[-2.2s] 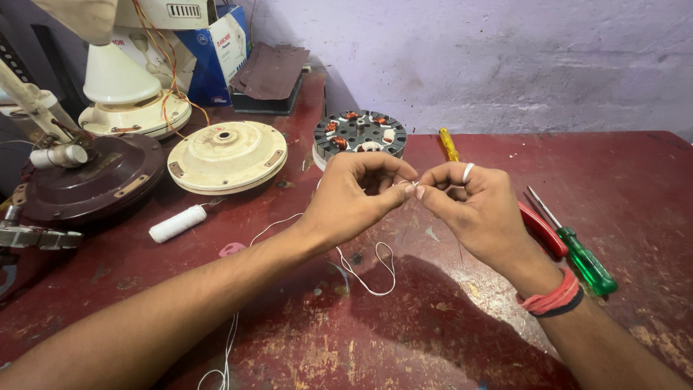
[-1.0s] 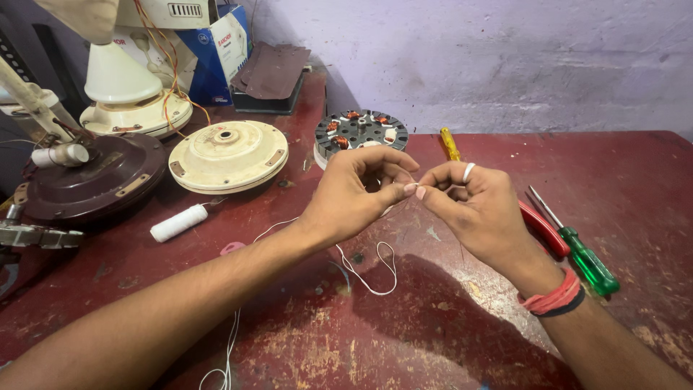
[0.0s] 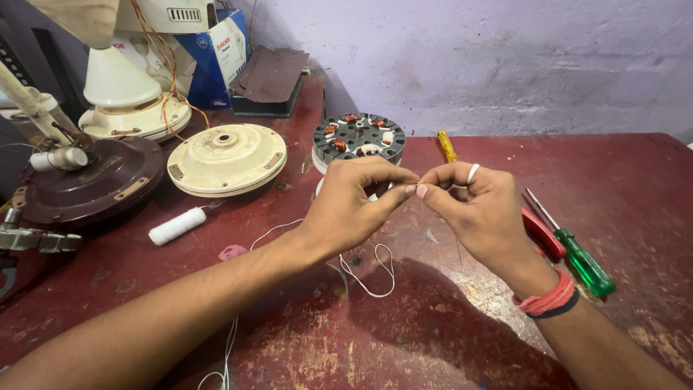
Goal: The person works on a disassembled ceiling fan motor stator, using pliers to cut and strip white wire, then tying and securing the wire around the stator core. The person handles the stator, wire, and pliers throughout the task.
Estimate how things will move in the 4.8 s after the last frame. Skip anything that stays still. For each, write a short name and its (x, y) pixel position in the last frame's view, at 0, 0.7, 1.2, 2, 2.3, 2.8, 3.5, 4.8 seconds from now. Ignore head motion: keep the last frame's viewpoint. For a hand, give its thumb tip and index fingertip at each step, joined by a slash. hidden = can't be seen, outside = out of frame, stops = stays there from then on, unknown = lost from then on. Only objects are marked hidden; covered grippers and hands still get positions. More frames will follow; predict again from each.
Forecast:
left hand: (410, 189)/(414, 180) (411, 184)/(408, 188) (411, 192)/(407, 183) (407, 186)/(401, 194) (407, 181)/(404, 191) (408, 182)/(405, 186) (394, 184)/(394, 184) (412, 191)/(412, 187)

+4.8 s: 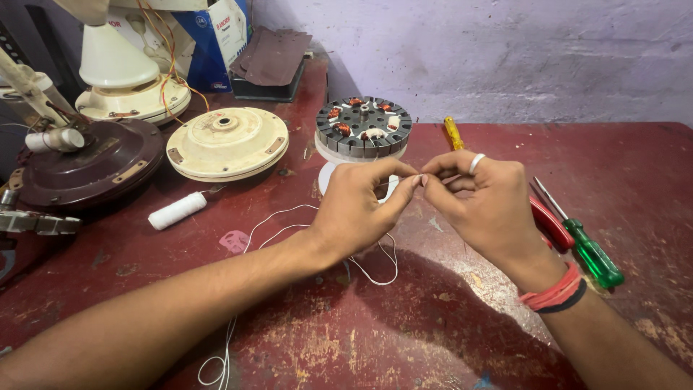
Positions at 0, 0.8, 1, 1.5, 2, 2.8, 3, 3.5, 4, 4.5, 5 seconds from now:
left hand: (417, 178)/(417, 174) (400, 183)/(401, 185) (406, 167)/(407, 184) (411, 171)/(423, 167) (399, 163)/(412, 166) (392, 159)/(400, 192) (412, 177)/(412, 186) (404, 178)/(408, 183) (402, 179)/(406, 187) (402, 180)/(405, 186) (401, 173)/(400, 193)
right hand: (425, 178)/(425, 168) (429, 168)/(437, 166) (426, 173)/(434, 169) (418, 179)/(422, 168) (431, 180)/(431, 148) (416, 181)/(414, 169) (417, 181)/(416, 166) (425, 185)/(419, 168) (419, 187)/(416, 179) (417, 190)/(415, 183) (414, 193)/(417, 186)

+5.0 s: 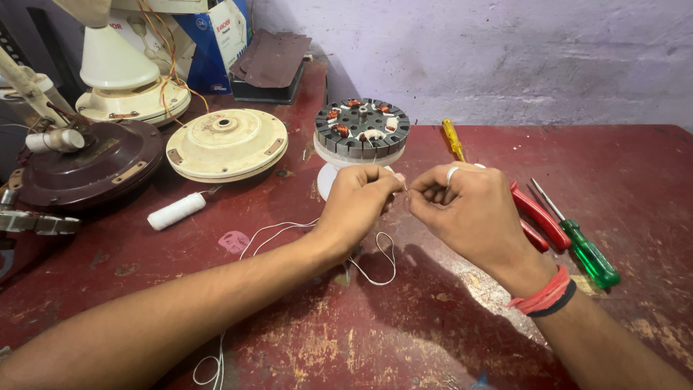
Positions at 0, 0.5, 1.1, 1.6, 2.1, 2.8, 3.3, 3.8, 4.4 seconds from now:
left hand: (400, 175)/(400, 194) (401, 178)/(409, 179) stops
right hand: (414, 195)/(416, 187) (409, 184)/(414, 173) (417, 179)/(415, 168) (418, 182)/(419, 169) (416, 182)/(418, 180) (416, 185)/(413, 185) (415, 184)/(417, 182) (419, 184)/(418, 185) (416, 182)/(419, 178)

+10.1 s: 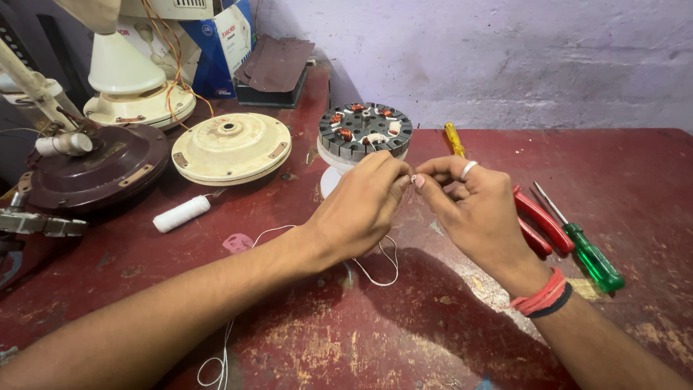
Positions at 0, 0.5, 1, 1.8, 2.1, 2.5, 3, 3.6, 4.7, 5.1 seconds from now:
left hand: (407, 182)/(404, 175) (408, 178)/(405, 173) (406, 171)/(407, 164) (407, 176)/(407, 171) (405, 174)/(405, 154) (406, 184)/(408, 152) (401, 179)/(402, 162) (391, 170)/(387, 155) (386, 170)/(372, 171) (381, 206)/(404, 186)
right hand: (420, 182)/(418, 176) (419, 185)/(419, 171) (418, 184)/(420, 163) (426, 181)/(424, 177) (419, 186)/(418, 177) (430, 173)/(425, 170) (441, 172)/(433, 175) (423, 183)/(419, 185) (443, 179)/(434, 167) (426, 192)/(424, 183)

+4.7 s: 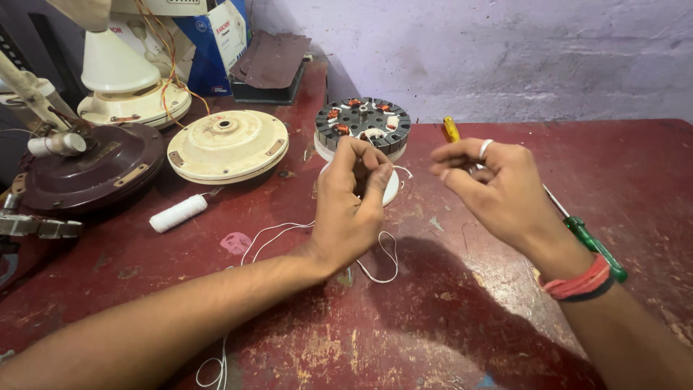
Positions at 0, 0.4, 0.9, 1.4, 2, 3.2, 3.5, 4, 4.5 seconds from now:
white string: (383, 233) (393, 241) (397, 253) (388, 233) (386, 232) (394, 240) (395, 239) (385, 232) (384, 231)
left hand: (385, 166)/(371, 167) (381, 203)/(404, 182) (413, 189)/(410, 151) (398, 179)/(404, 187) (399, 177)/(405, 180) (410, 201)/(408, 205) (411, 198)/(415, 202) (399, 177)/(411, 187) (398, 172)/(408, 186)
right hand: (443, 174)/(433, 162) (426, 187)/(423, 179) (441, 185)/(438, 177) (436, 204)/(430, 195) (424, 238)/(416, 222) (433, 167)/(432, 164) (428, 170)/(423, 167) (439, 176)/(429, 149) (421, 183)/(411, 178)

